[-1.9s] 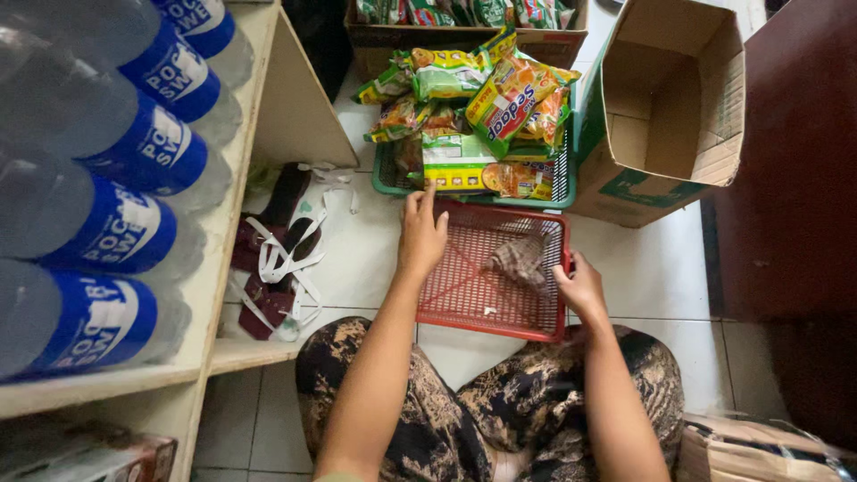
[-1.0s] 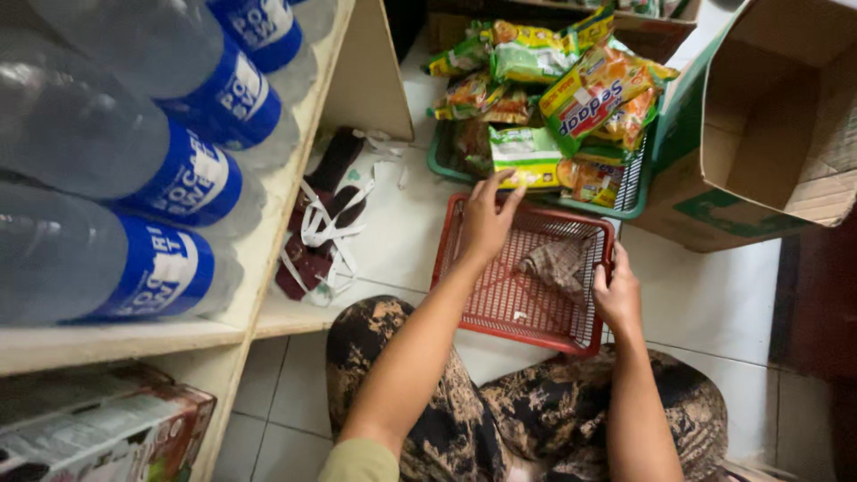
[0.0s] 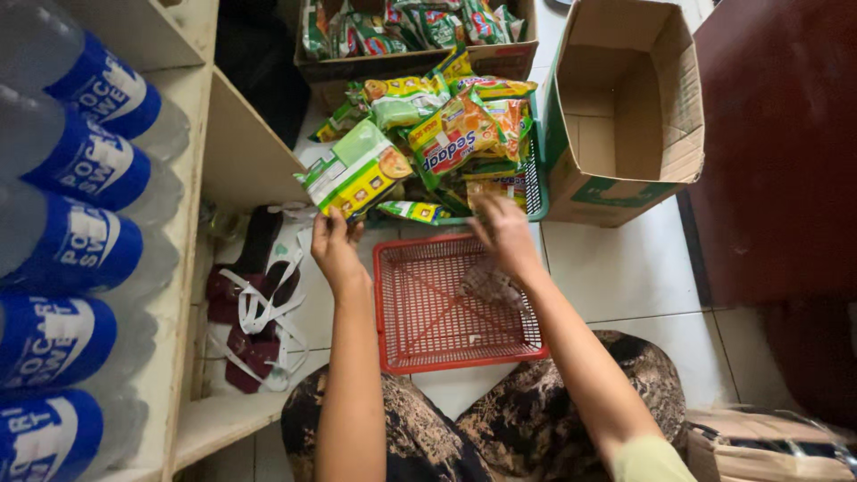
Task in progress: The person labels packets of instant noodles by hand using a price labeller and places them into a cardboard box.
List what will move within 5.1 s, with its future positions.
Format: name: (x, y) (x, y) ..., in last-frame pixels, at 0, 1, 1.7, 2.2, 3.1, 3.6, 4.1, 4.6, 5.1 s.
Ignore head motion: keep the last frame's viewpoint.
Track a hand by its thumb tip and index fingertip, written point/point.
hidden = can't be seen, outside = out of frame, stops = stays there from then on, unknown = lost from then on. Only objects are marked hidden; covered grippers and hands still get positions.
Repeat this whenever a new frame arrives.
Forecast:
brown cloth rag: (490, 283) (490, 283) (490, 283) (490, 283) hidden hidden (583, 235) (587, 250) (587, 250)
green-yellow noodle packet: (354, 170) (335, 168) (317, 158) (328, 164) (378, 183) (456, 263) (451, 295) (474, 319) (489, 319)
green-yellow noodle packet: (453, 137) (460, 177) (552, 187) (589, 187) (469, 284) (432, 319) stops
green-yellow noodle packet: hidden hidden (539, 212) (555, 223) (472, 315) hidden hidden hidden (476, 287)
left hand: (332, 210)/(336, 204) (313, 208)/(313, 200) (295, 206)/(296, 197) (292, 206)/(293, 192) (336, 207)/(337, 196) (416, 256)/(424, 249) (418, 273)/(424, 274) (448, 295)/(452, 288) (423, 218)/(419, 191)
right hand: (478, 218)/(488, 195) (496, 205)/(491, 156) (574, 236)/(579, 223) (588, 246)/(586, 239) (521, 307)/(511, 283) (507, 339)/(495, 282) (601, 265)/(609, 240) (484, 322)/(495, 275) (455, 222)/(444, 180)

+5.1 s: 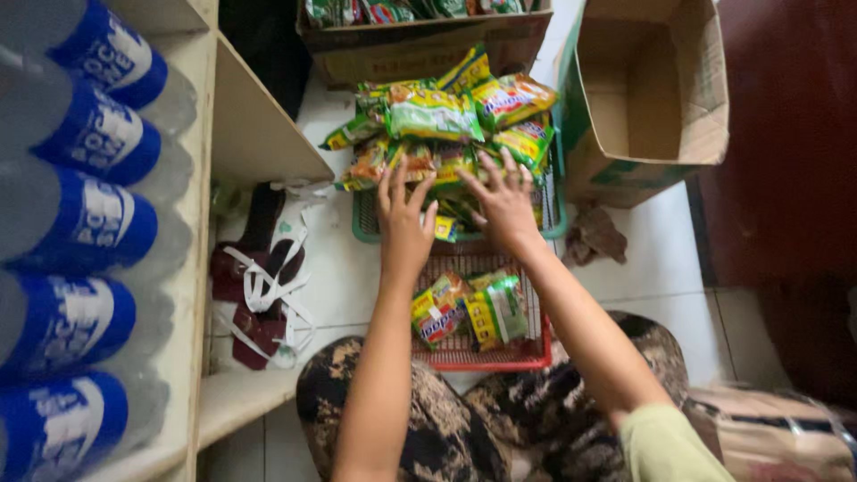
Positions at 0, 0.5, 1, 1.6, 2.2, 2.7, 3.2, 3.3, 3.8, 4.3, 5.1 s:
green-yellow noodle packet: hidden (470, 160) (572, 158) (582, 173) (590, 108) (524, 130) stops
green-yellow noodle packet: hidden hidden hidden (537, 223) (545, 168) (502, 157) (502, 157) (502, 157) hidden hidden hidden
green-yellow noodle packet: hidden hidden hidden (568, 245) (568, 245) (568, 245) (582, 235) (593, 234) (524, 153) (475, 159) (475, 159)
green-yellow noodle packet: (371, 163) (371, 163) (374, 160) (380, 137) (413, 168) stops
left hand: (435, 205)/(433, 178) (421, 197)/(402, 171) (411, 182)/(410, 177) (347, 165)/(343, 164) (429, 175)/(427, 174) (409, 169)/(411, 159) (433, 201)/(416, 172) (429, 199)/(413, 173) (413, 194)/(412, 177) (425, 196)/(418, 180) (401, 208)/(385, 180)
right hand: (466, 209)/(457, 166) (502, 176)/(474, 144) (599, 175)/(606, 147) (585, 204)/(600, 177) (589, 155)/(616, 124) (551, 181)/(565, 142) (561, 265)/(602, 226) (567, 260)/(612, 230) (512, 188)/(543, 150) (525, 233)/(537, 201) (522, 221)/(541, 184)

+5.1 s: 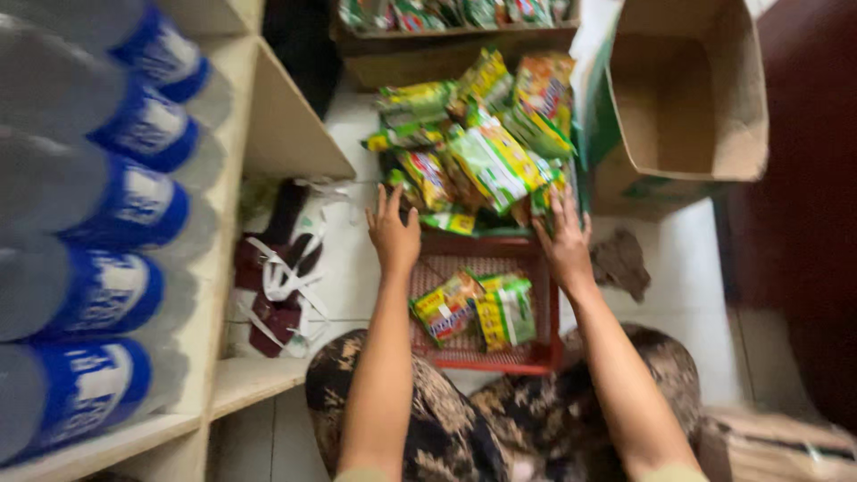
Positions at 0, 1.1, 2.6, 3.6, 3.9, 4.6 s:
green-yellow noodle packet: (506, 312) (524, 307) (515, 119) stops
green-yellow noodle packet: (447, 308) (458, 295) (426, 182) (411, 181) (395, 172) (426, 187)
green-yellow noodle packet: (494, 284) (494, 284) (494, 284) (488, 286) (508, 187) (465, 101)
left hand: (415, 207)/(400, 180) (465, 305)/(445, 261) (399, 188)/(393, 182) (370, 186)/(374, 175) (357, 186)/(356, 170) (385, 188)/(388, 174)
right hand: (534, 224)/(554, 188) (550, 302)/(575, 285) (489, 254)/(495, 233) (471, 317)/(514, 259) (482, 217)/(552, 163) (532, 285)/(558, 256)

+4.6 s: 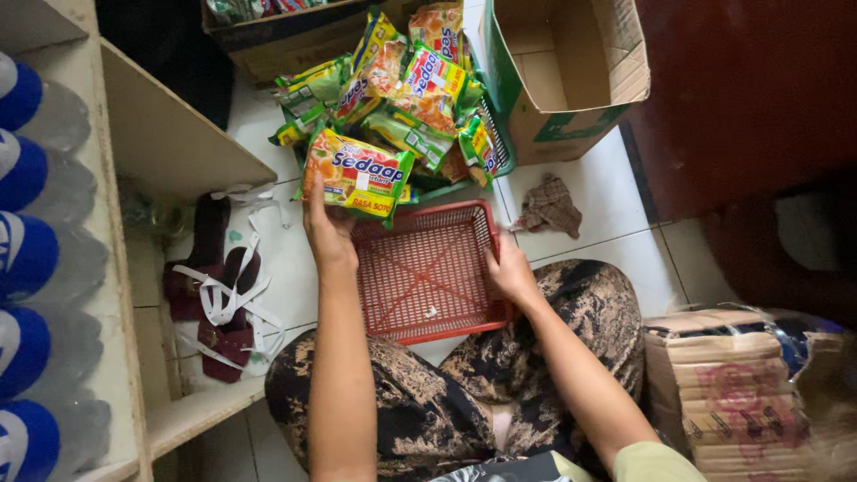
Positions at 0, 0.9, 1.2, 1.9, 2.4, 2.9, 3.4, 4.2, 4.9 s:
blue price labeller: hidden hidden hidden hidden (802, 467) (802, 467) (802, 467) (773, 434) (622, 284)
green-yellow noodle packet: (358, 174) (375, 187) (419, 204) (448, 253) (441, 242) (439, 250) (448, 252) stops
left hand: (315, 183)/(316, 169) (335, 195)/(341, 183) (385, 209)/(383, 188) (418, 230)/(411, 222) (399, 218)/(400, 221) (412, 252)/(405, 235) (471, 254)/(475, 237) outside/(712, 457) (613, 420)/(580, 373)
right hand: (486, 249)/(505, 216) (493, 227)/(504, 196) (506, 216)/(507, 199) (478, 231)/(474, 214) (467, 238)/(486, 205) (459, 256)/(466, 222) (547, 289)/(570, 249) (812, 475)/outside (623, 421)/(617, 382)

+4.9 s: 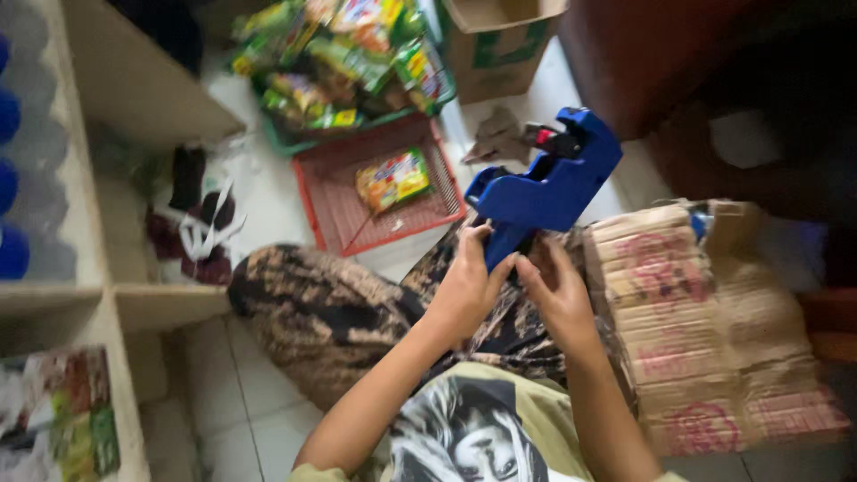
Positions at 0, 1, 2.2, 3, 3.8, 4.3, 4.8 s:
blue price labeller: (546, 181) (550, 117) (623, 110) (453, 131) (472, 107) (482, 99) (498, 117)
empty cardboard box: (502, 40) (502, 40) (553, 26) (552, 34) stops
green-yellow noodle packet: (392, 181) (392, 181) (392, 181) (412, 187) (399, 132) (401, 120) (416, 90)
left hand: (512, 260)/(487, 228) (503, 211)/(484, 176) (491, 135)/(491, 96) (399, 185)/(370, 179) (367, 124)/(364, 119) (357, 98)/(363, 97) (366, 58)/(373, 75)
right hand: (521, 261)/(524, 239) (516, 154)/(504, 151) (549, 105)/(549, 88) (435, 156)/(433, 154) (429, 129)/(439, 123) (443, 114)/(452, 112) (466, 132)/(473, 132)

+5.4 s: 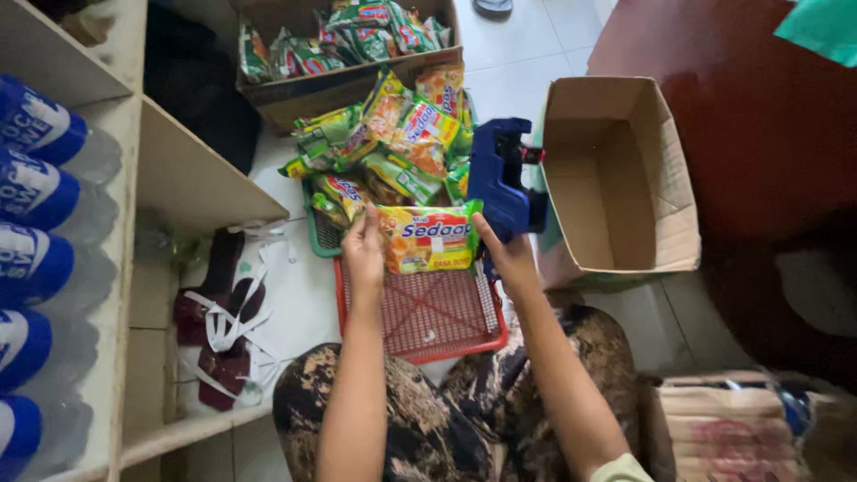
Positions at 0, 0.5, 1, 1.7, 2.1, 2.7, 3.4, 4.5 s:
blue price labeller: (505, 181) (525, 175) (542, 176) (443, 214) (442, 222) (526, 172) (532, 174) (554, 166)
green-yellow noodle packet: (427, 238) (451, 222) (461, 225) (380, 190) (382, 189) (445, 270) (459, 305) (444, 284)
green-yellow noodle packet: (458, 181) (458, 181) (458, 181) (458, 181) (458, 181) (458, 181) (458, 181) (414, 223)
left hand: (370, 210)/(386, 220) (412, 208)/(423, 213) (420, 218)/(428, 216) (354, 198)/(368, 196) (355, 203)/(363, 197) (415, 247)/(422, 251) (452, 280)/(456, 271) (410, 246)/(409, 216)
right hand: (479, 223)/(487, 216) (490, 218)/(501, 206) (502, 217)/(513, 202) (434, 260)/(441, 250) (430, 257)/(437, 251) (502, 219)/(507, 218) (505, 217)/(510, 218) (519, 205)/(522, 203)

